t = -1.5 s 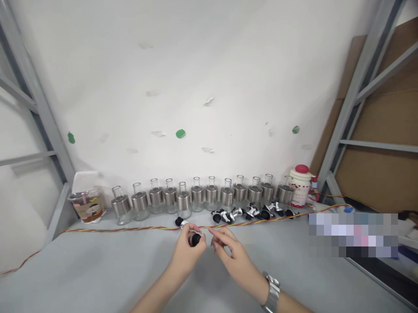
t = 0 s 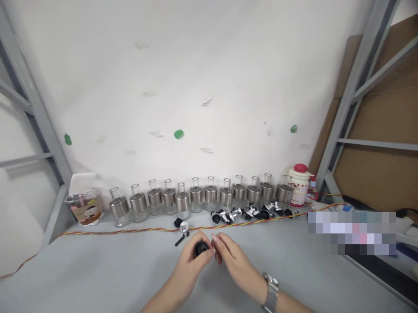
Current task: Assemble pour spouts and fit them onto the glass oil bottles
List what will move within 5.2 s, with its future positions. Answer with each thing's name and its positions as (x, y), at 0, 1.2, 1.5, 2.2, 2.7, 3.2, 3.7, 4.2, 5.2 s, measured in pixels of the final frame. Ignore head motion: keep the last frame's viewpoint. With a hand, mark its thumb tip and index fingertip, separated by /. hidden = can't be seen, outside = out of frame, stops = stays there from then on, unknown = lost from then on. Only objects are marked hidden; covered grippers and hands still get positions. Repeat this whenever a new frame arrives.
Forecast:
silver pour spout with black stopper: (201, 249) (181, 227) (163, 217) (178, 216) (184, 225) (202, 249) (206, 253) (205, 254) (186, 226)
black spout lever: hidden (193, 242) (193, 242) (193, 242) (193, 242) (193, 242) (193, 242) (193, 242) (202, 242)
left hand: (214, 250)/(210, 253) (180, 216)/(185, 224) (170, 208)/(171, 216) (183, 214)/(183, 217) (185, 215)/(191, 220) (205, 232)/(206, 230) (208, 236)/(212, 235) (209, 237)/(212, 238) (193, 221)/(192, 224)
right hand: (215, 236)/(217, 254) (211, 243)/(209, 249) (199, 238)/(195, 234) (191, 231)/(188, 232) (212, 228)/(212, 234) (207, 241)/(207, 235) (208, 240)/(211, 234) (207, 243)/(210, 233) (207, 249)/(205, 250)

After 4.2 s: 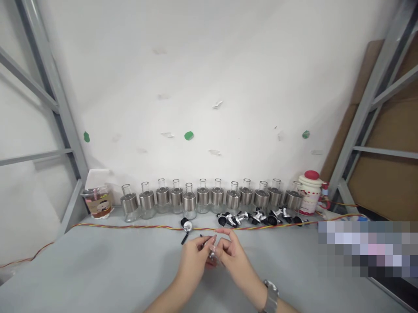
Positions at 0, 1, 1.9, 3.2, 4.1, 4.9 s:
silver pour spout with black stopper: (212, 254) (193, 225) (203, 229) (211, 242) (212, 251) (217, 259)
black spout lever: (201, 236) (209, 242) (227, 234) (223, 239) (223, 248) (227, 250)
left hand: (216, 238)/(219, 239) (200, 221)/(199, 224) (202, 224)/(204, 221) (216, 236)/(212, 246) (226, 252)/(220, 253) (220, 245)/(224, 253)
right hand: (214, 243)/(216, 233) (213, 250)/(211, 251) (229, 227)/(225, 227) (223, 232)/(226, 242) (230, 245)/(227, 253) (231, 247)/(229, 256)

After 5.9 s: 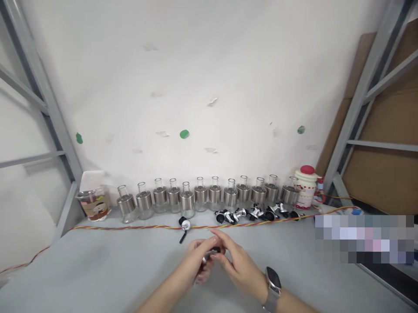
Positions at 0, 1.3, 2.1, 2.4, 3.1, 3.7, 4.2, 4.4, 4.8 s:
silver pour spout with black stopper: (209, 256) (199, 217) stops
silver pour spout body: (186, 224) hidden (212, 239) (206, 233) (206, 236) (208, 238) (194, 217) (173, 208) (178, 211)
round black stopper: (182, 221) (182, 222) (193, 233) (198, 238) hidden hidden (196, 236) stops
silver pour spout with black stopper: (221, 217) (221, 217) (221, 217) (222, 216) (208, 219) stops
silver pour spout with black stopper: (231, 217) (231, 217) (231, 217) (229, 216) (226, 214) (222, 219) stops
left hand: (216, 235)/(214, 254) (183, 226)/(186, 219) (212, 248)/(213, 227) (206, 242)/(207, 227) (206, 244)/(208, 230) (207, 244)/(208, 231) (197, 223)/(198, 217) (176, 210)/(178, 212) (180, 212)/(181, 214)
right hand: (217, 251)/(212, 231) (214, 221)/(215, 226) (216, 236)/(217, 239) (229, 222)/(223, 218) (228, 218)/(225, 210) (237, 213)/(239, 209) (247, 203)/(245, 203) (246, 206)/(243, 204) (233, 219)/(228, 217)

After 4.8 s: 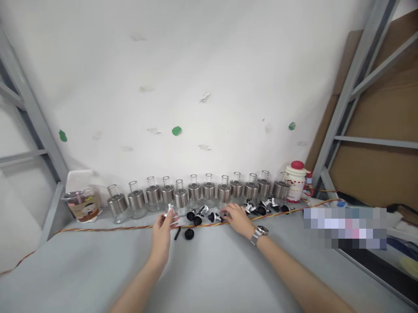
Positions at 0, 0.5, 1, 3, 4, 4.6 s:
silver pour spout body: (170, 210) (182, 213) (183, 214) (209, 236) hidden (177, 227)
left hand: (173, 210)/(174, 212) (179, 212)/(188, 215) (181, 213)/(191, 218) (207, 231)/(212, 237) unknown
right hand: (226, 215)/(222, 213) (229, 213)/(226, 212) (228, 213)/(225, 211) (216, 227)/(215, 232) (217, 224)/(210, 221) (216, 226)/(210, 229)

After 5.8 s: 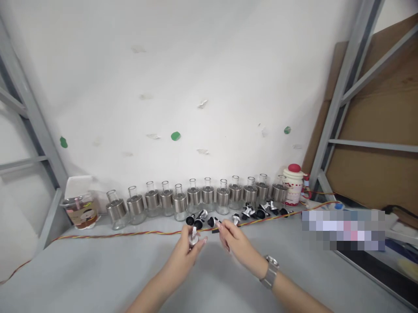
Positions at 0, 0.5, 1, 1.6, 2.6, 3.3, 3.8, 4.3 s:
silver pour spout body: (194, 237) (206, 252) (205, 253) (206, 253) (207, 255) (210, 258) (210, 257) (211, 249)
black spout lever: (216, 230) (213, 246) (212, 245) (213, 246) (213, 249) (215, 250) (215, 251) (215, 246)
left hand: (206, 240)/(201, 237) (216, 254)/(214, 257) (215, 251)/(213, 260) (216, 252)/(216, 258) (215, 253)/(215, 259) (220, 258)/(217, 260) (218, 256)/(217, 261) (210, 247)/(213, 261)
right hand: (218, 225)/(222, 239) (219, 234)/(223, 245) (217, 233)/(221, 243) (219, 233)/(224, 246) (220, 240)/(220, 246) (223, 243)/(219, 248) (223, 245)/(220, 249) (221, 248)/(216, 248)

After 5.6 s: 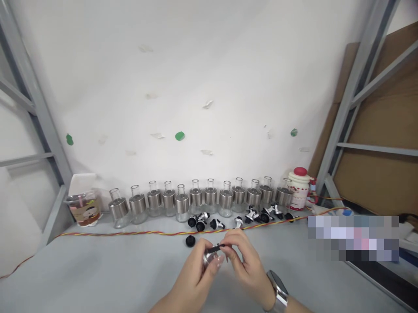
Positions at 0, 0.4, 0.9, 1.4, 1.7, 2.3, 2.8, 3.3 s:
left hand: (218, 256)/(217, 259) (217, 257)/(219, 263) (217, 259)/(219, 264) (213, 256)/(219, 263) (215, 259)/(220, 260) (216, 261)/(221, 263) (214, 252)/(217, 268) (204, 239)/(207, 254)
right hand: (227, 246)/(222, 246) (226, 251)/(220, 250) (228, 251)/(221, 250) (229, 250)/(222, 249) (228, 251)/(221, 248) (229, 254)/(219, 250) (226, 250)/(220, 251) (221, 262)/(211, 245)

